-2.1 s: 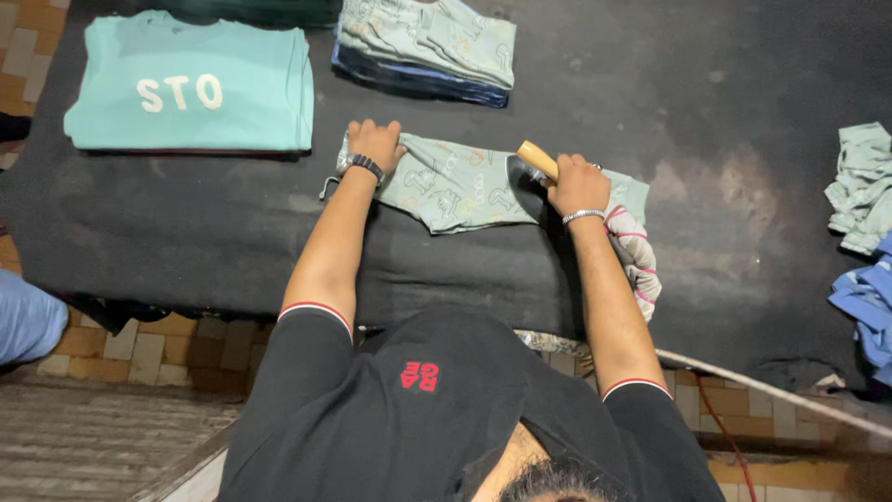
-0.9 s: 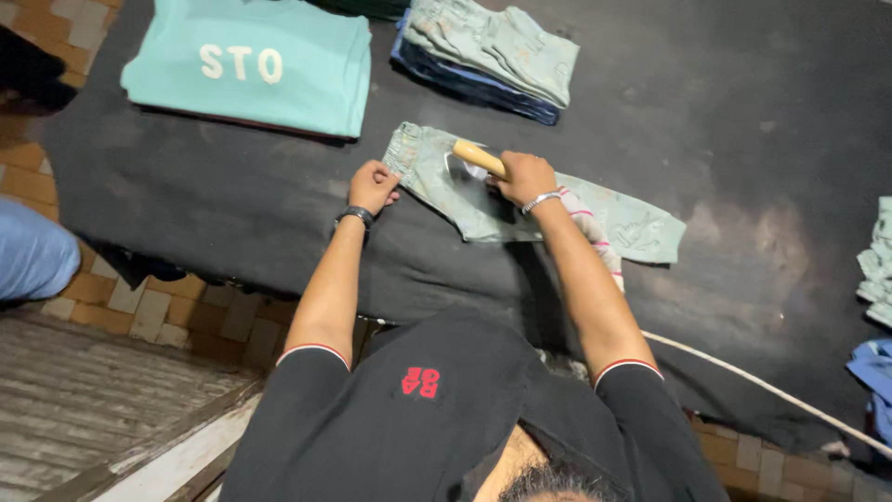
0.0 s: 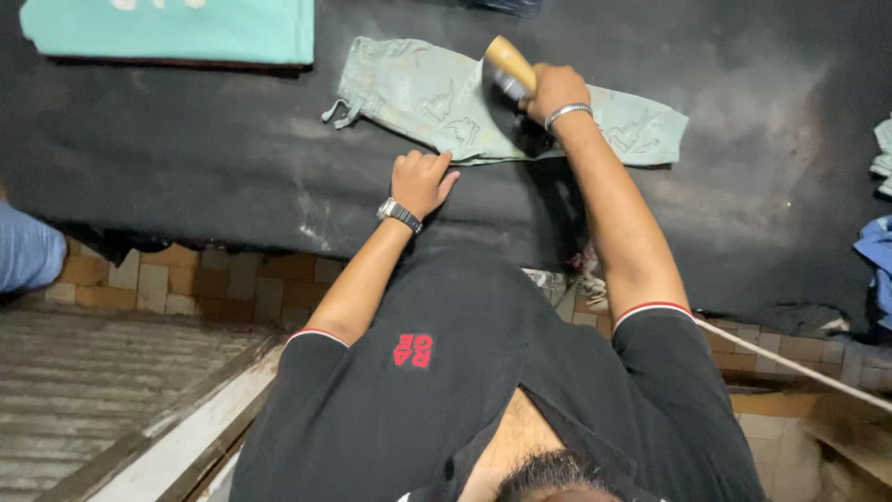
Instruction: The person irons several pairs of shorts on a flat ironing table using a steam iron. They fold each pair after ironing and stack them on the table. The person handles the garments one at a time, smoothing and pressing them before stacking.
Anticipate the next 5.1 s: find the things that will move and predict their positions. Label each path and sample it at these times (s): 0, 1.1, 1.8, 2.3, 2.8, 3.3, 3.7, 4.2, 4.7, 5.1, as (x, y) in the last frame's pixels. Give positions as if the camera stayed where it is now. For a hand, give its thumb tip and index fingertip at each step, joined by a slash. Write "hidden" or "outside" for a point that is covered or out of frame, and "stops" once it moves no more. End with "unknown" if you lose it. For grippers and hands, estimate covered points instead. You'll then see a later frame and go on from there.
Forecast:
steam iron with wooden handle: (516, 95) (732, 166) (756, 177) stops
light green printed drawstring pants: (495, 114) (528, 121) (527, 81) (514, 131) (494, 116) (507, 131) (504, 133) (499, 125) (503, 130) (495, 131)
left hand: (452, 182)/(446, 168) (392, 56)/(385, 30) (336, 58)/(346, 37) (336, 130)/(334, 110) (337, 98)/(330, 96) (404, 147)/(404, 133) (402, 149)/(409, 123) (515, 142)/(525, 115) (514, 163)/(518, 119) (546, 179)/(554, 137)
right hand: (521, 121)/(530, 100) (761, 165)/(782, 152) (704, 135)/(705, 126) (683, 189)/(689, 178) (657, 171)/(667, 173) (680, 176)/(688, 173) (679, 173)/(683, 177) (659, 178)/(662, 151) (663, 185)/(670, 164) (661, 180)/(672, 159)

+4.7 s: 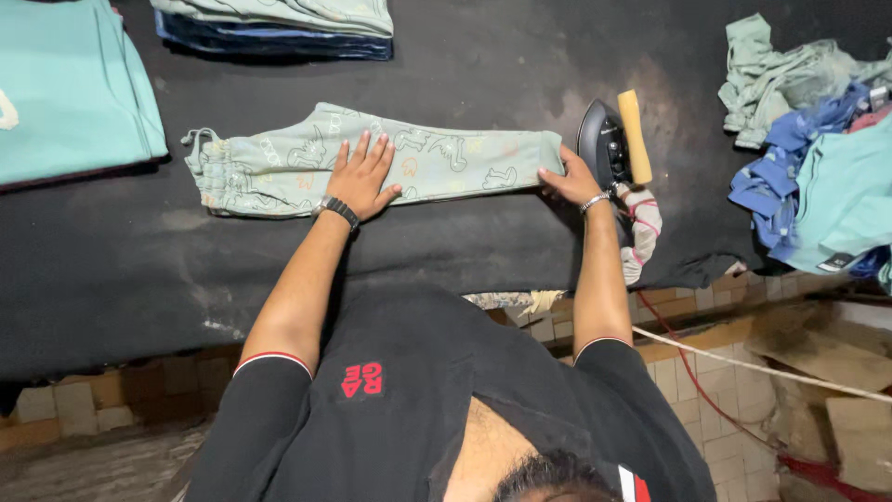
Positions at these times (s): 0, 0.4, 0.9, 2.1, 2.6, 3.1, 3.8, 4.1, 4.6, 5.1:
steam iron with wooden handle: (612, 144) (612, 144) (612, 144) (458, 164) (346, 143) (313, 140) (301, 183) (317, 175) (580, 163) (598, 133)
light green printed drawstring pants: (379, 163) (373, 166) (368, 169) (358, 172) (362, 182) (357, 183) (400, 183) (348, 181) (396, 151) (396, 151)
left hand: (398, 192)/(389, 150) (434, 199)/(429, 158) (435, 202)/(432, 159) (211, 214)/(190, 203) (204, 214)/(197, 213) (200, 213)/(196, 210) (228, 203)/(228, 203) (190, 212)/(187, 217) (296, 182)/(287, 171) (407, 194)/(394, 158)
right hand: (541, 176)/(542, 154) (540, 170)/(544, 148) (489, 180)/(503, 142) (470, 165)/(487, 152) (359, 143)/(368, 126) (330, 156)/(336, 138) (307, 188)/(308, 168) (336, 181)/(333, 163) (603, 159)/(608, 154) (504, 156)/(521, 127)

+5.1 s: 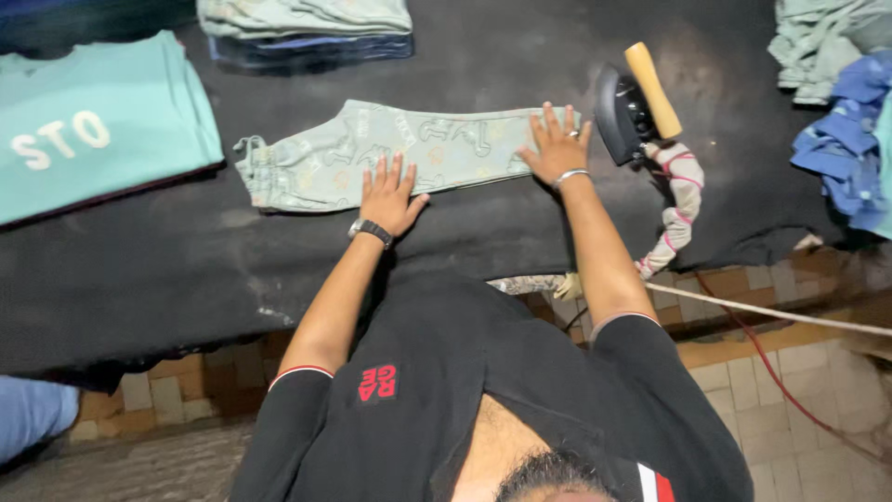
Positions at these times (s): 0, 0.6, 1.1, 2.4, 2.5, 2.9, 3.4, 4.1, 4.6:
light green printed drawstring pants: (404, 151) (395, 155) (335, 171) (323, 177) (316, 178) (318, 183) (307, 185) (327, 183) (328, 174)
left hand: (425, 202)/(410, 168) (393, 156)/(398, 136) (319, 179)/(292, 156) (319, 202)/(298, 177) (307, 209)/(284, 187) (303, 211)/(279, 186) (302, 218)/(274, 193) (299, 218)/(274, 197) (262, 199)/(237, 200)
right hand: (523, 153)/(537, 120) (534, 117)/(558, 106) (411, 210)/(415, 169) (399, 165)/(398, 154) (393, 150)/(390, 137) (387, 143)/(391, 133) (372, 181)/(376, 137) (409, 194)/(404, 185) (413, 192)/(407, 189)

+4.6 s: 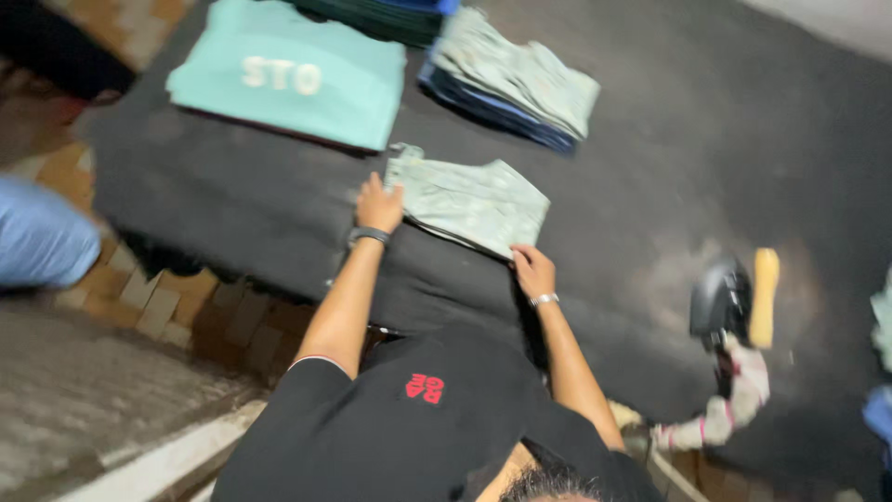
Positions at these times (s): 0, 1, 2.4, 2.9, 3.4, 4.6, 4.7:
light green printed drawstring pants: (467, 202) (530, 55) stops
left hand: (402, 190)/(381, 180) (463, 23)/outside (499, 254)/(505, 232) stops
right hand: (519, 255)/(514, 249) (602, 139)/(598, 134) (616, 122)/(584, 123) (615, 122)/(590, 119) (609, 125)/(588, 128) (621, 125)/(595, 125) (621, 125)/(595, 125)

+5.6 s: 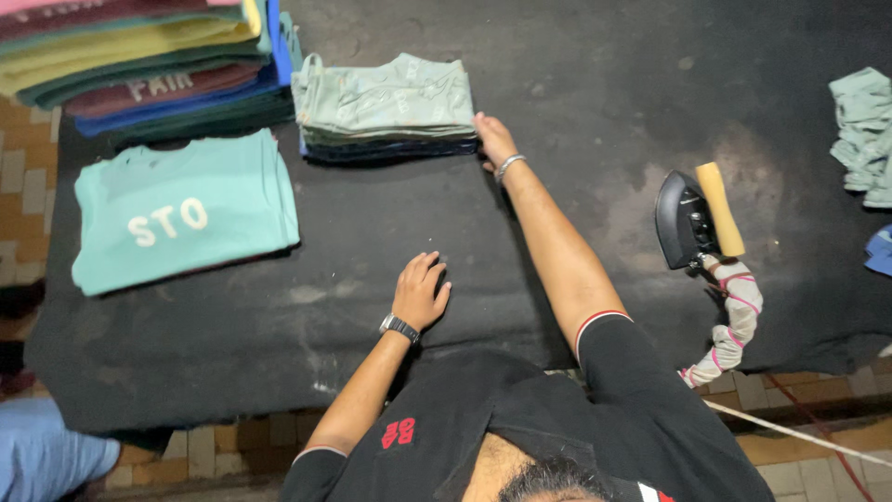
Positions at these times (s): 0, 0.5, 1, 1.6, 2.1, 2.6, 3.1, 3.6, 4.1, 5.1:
light green printed drawstring pants: (385, 95) (405, 121) (405, 125) (430, 122) (517, 237) (517, 242) (518, 263) (530, 264) (547, 268) (540, 274)
left hand: (446, 284)/(441, 265) (475, 213)/(468, 189) (466, 149)/(458, 122) (452, 160)/(449, 140) (433, 254)/(428, 243) (447, 270)/(445, 254) (441, 270)/(445, 261) (444, 268)/(447, 257) (456, 269)/(459, 258) (452, 276)/(457, 261)
right hand: (480, 115)/(472, 125) (478, 141)/(486, 145) (468, 139)/(478, 132) (472, 157)/(442, 151) (635, 234)/(604, 217) (559, 256)/(590, 248) (567, 274)/(597, 270) (572, 280)/(603, 276) (586, 280)/(619, 279) (577, 284)/(608, 282)

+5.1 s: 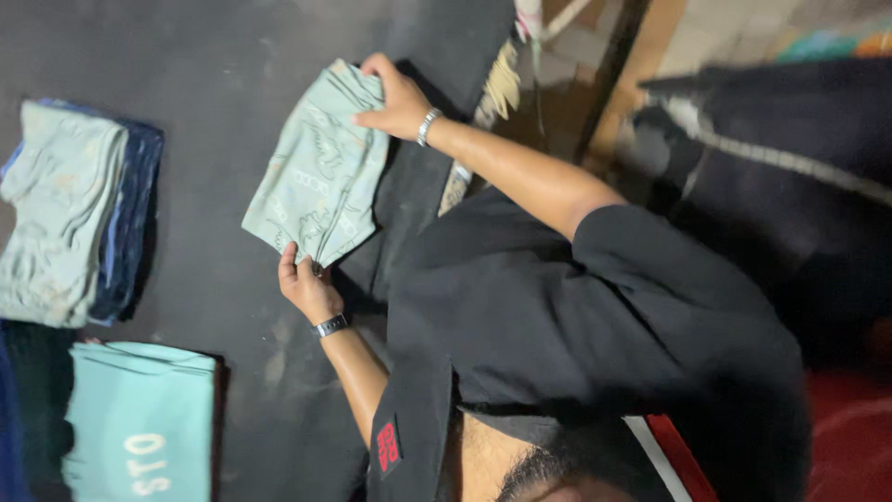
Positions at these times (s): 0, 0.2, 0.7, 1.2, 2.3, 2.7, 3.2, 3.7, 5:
light green printed drawstring pants: (321, 167) (295, 189) (30, 292) (67, 292) (30, 265) stops
light green printed drawstring pants: hidden hidden hidden hidden hidden hidden hidden outside (307, 273)
left hand: (306, 258)/(292, 244) (275, 268)/(257, 250) (80, 377)/(40, 373) (102, 368)/(98, 377) (343, 281)/(324, 276) (329, 289)/(313, 287) (312, 294)/(290, 296) (317, 288)/(298, 291) (238, 328)/(295, 255)
right hand: (353, 117)/(363, 72) (338, 127)/(337, 82) (66, 186)/(28, 150) (75, 177)/(64, 150) (328, 21)/outside outside outside outside (331, 220)/(304, 179)

